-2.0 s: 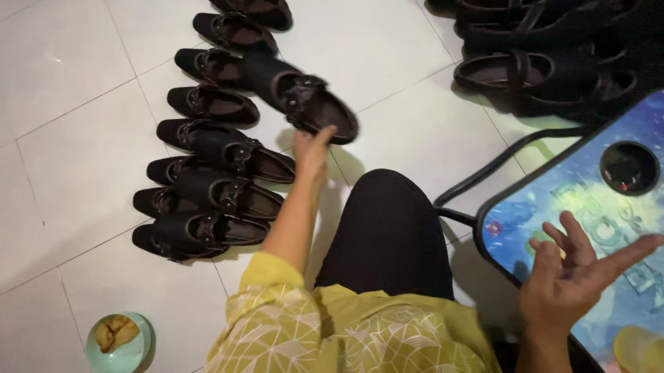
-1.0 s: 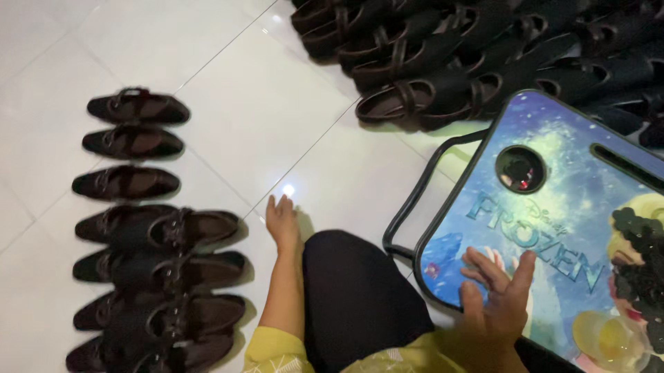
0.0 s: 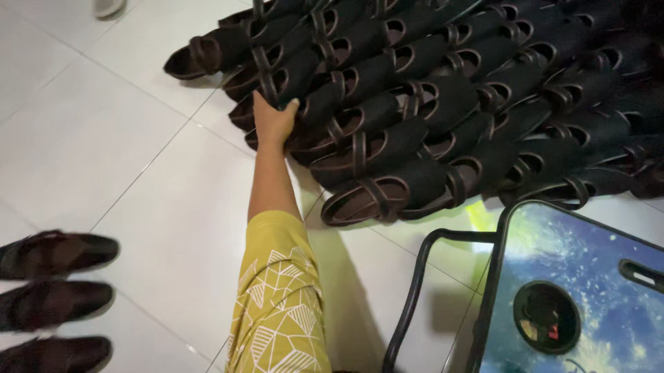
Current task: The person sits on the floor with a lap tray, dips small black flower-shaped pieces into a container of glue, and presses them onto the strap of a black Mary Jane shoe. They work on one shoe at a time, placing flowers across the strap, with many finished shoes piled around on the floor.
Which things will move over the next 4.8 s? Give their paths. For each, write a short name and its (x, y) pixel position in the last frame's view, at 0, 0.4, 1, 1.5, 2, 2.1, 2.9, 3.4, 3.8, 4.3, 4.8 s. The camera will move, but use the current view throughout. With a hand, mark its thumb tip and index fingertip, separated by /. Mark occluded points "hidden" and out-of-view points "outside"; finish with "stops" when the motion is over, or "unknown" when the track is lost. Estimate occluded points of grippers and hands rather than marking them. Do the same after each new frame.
black Mary Jane shoe with brown trim: (288, 106) (262, 106) (623, 351) (596, 338) outside stops
black Mary Jane shoe with brown trim: (275, 73) (283, 71) (635, 253) (582, 267) (578, 273) stops
left hand: (303, 80)/(243, 63) (278, 55)/(266, 64) outside outside/(616, 267) outside outside outside outside outside outside outside

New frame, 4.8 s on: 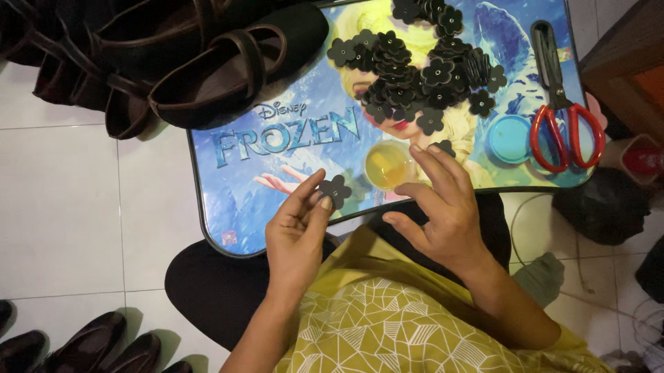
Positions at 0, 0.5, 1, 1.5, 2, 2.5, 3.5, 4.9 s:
black Mary Jane shoe with brown trim: (241, 68) (241, 68) (241, 68) (241, 68) (241, 68) (241, 68) (236, 122) (245, 209)
small black flower piece: (334, 192) (360, 200) (364, 210) (357, 209) (355, 211) (356, 222) (334, 199) (264, 243)
left hand: (327, 204)/(321, 174) (340, 213)/(334, 175) (343, 221)/(324, 173) (336, 219)/(310, 173) (334, 220)/(305, 171) (332, 224)/(314, 174) (256, 159)/(234, 154) (271, 267)/(255, 255)
right hand: (385, 216)/(401, 188) (402, 225)/(386, 209) (392, 223)/(376, 210) (380, 234)/(363, 220) (386, 221)/(368, 205) (375, 212)/(375, 196) (357, 194)/(362, 132) (292, 233)/(293, 163)

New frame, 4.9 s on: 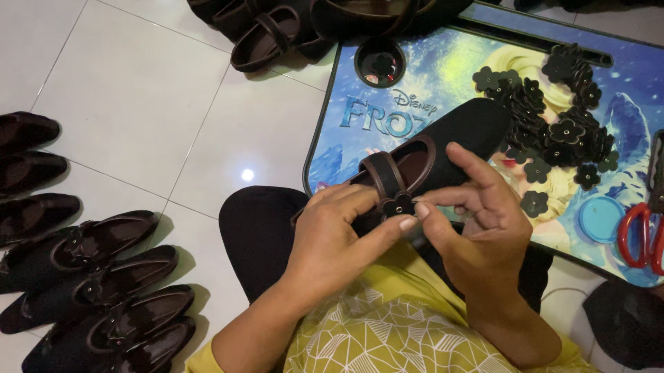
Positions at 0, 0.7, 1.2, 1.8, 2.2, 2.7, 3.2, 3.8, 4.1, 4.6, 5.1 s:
black Mary Jane shoe with brown trim: (403, 171) (374, 147) (368, 140) (369, 141) (370, 141) (391, 142) (351, 117) (369, 125) stops
small black flower piece: (398, 207) hidden hidden hidden hidden (416, 165) (396, 132) (375, 97) stops
small black flower piece: hidden hidden hidden hidden hidden (547, 162) (552, 172) (450, 229) (435, 222) (434, 225) (433, 212)
left hand: (410, 227)/(385, 213) (374, 178)/(357, 186) (392, 162)/(382, 155) (395, 157)/(376, 168) (396, 161)/(376, 172) (387, 135)/(414, 110) (353, 99)/(338, 105) (446, 239)/(445, 221) (440, 226)/(437, 215) (434, 228)/(433, 217) (430, 214)/(431, 204)
right hand: (423, 210)/(456, 152) (453, 212)/(537, 162) (508, 229)/(605, 209) (567, 232)/outside (594, 195)/outside (528, 160)/(575, 109) (580, 184)/(628, 144) (465, 243)/(504, 188) (470, 220)/(497, 197) (470, 219)/(492, 197) (477, 226)/(500, 221)

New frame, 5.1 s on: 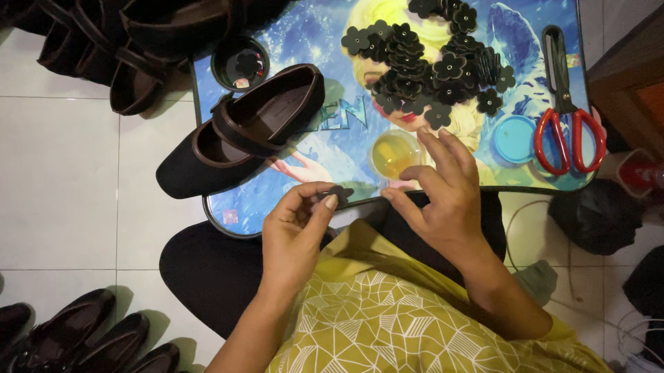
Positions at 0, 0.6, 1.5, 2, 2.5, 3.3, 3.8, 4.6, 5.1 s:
black Mary Jane shoe with brown trim: (242, 131) (242, 131) (242, 131) (242, 131) (242, 131) (249, 169) (250, 184) stops
small black flower piece: (337, 196) (362, 196) (352, 203) (343, 210) (319, 235) (278, 194) (276, 194) (271, 195) (276, 201)
left hand: (334, 200)/(334, 187) (347, 211)/(348, 175) (337, 210)/(324, 166) (325, 217)/(315, 173) (304, 239)/(300, 186) (262, 211)/(244, 192) (283, 226)/(251, 201) (271, 204)/(253, 204) (278, 212)/(258, 208)
right hand: (388, 192)/(406, 179) (383, 213)/(361, 194) (388, 213)/(362, 197) (386, 196)/(368, 187) (334, 222)/(327, 185) (299, 186)/(281, 122) (292, 184)/(276, 128) (287, 185)/(272, 131) (293, 189)/(276, 138)

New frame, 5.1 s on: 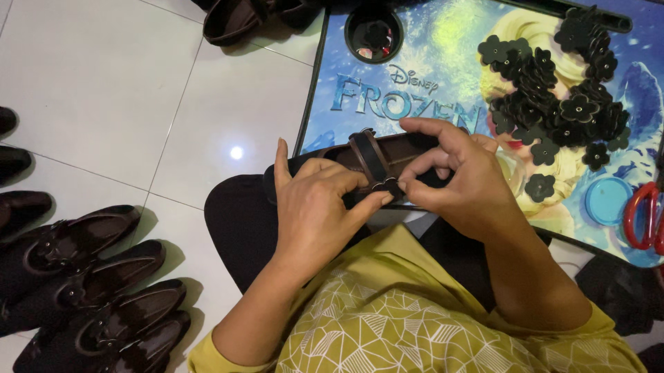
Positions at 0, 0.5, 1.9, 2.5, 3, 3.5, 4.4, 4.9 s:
black Mary Jane shoe with brown trim: (363, 166) (367, 169) (410, 159) (400, 168) (403, 170) (379, 160) (358, 127) (368, 126)
small black flower piece: (385, 189) (384, 191) (401, 207) (406, 212) (406, 214) (367, 196) (368, 157) (379, 158)
left hand: (387, 201)/(363, 190) (386, 197)/(363, 197) (375, 201)/(379, 215) (410, 229)/(401, 220) (408, 230)/(403, 222) (380, 208)/(367, 198) (374, 161)/(353, 162) (385, 162)/(362, 160)
right hand: (407, 183)/(406, 128) (405, 194)/(408, 133) (416, 220)/(485, 156) (423, 218)/(484, 151) (425, 219)/(481, 153) (437, 235)/(568, 198) (587, 143)/outside (534, 122)/(609, 53)

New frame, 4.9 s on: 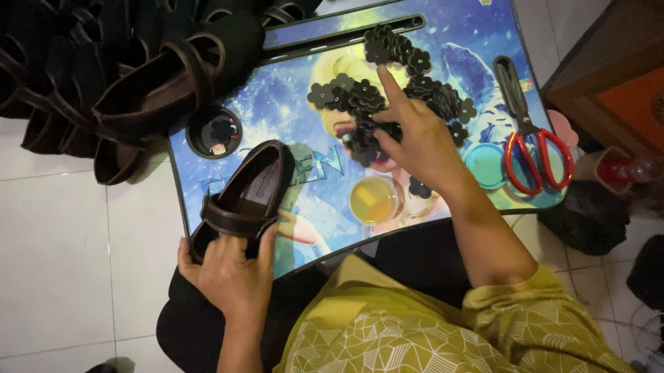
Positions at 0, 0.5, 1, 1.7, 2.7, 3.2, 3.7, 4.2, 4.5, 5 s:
black Mary Jane shoe with brown trim: (239, 207) (241, 205) (238, 212) (236, 220) stops
small black flower piece: hidden hidden hidden (403, 153) (319, 250) (316, 250) (344, 250) (345, 259) (342, 260) (336, 266)
left hand: (273, 228)/(249, 238) (271, 226)/(251, 241) (275, 239)/(239, 244) (348, 266)/(336, 251) (323, 254)/(321, 244) (316, 257)/(308, 237) (332, 260)/(330, 236) (330, 267)/(329, 237) (328, 268)/(326, 236) (319, 273)/(319, 247)
right hand: (376, 134)/(382, 65) (426, 144)/(453, 90) (396, 149)/(429, 84) (396, 156)/(418, 102) (365, 237)/(371, 205) (373, 235)/(385, 212) (381, 267)/(376, 253) (375, 264)/(355, 257) (367, 273)/(342, 264) (386, 228)/(385, 211)

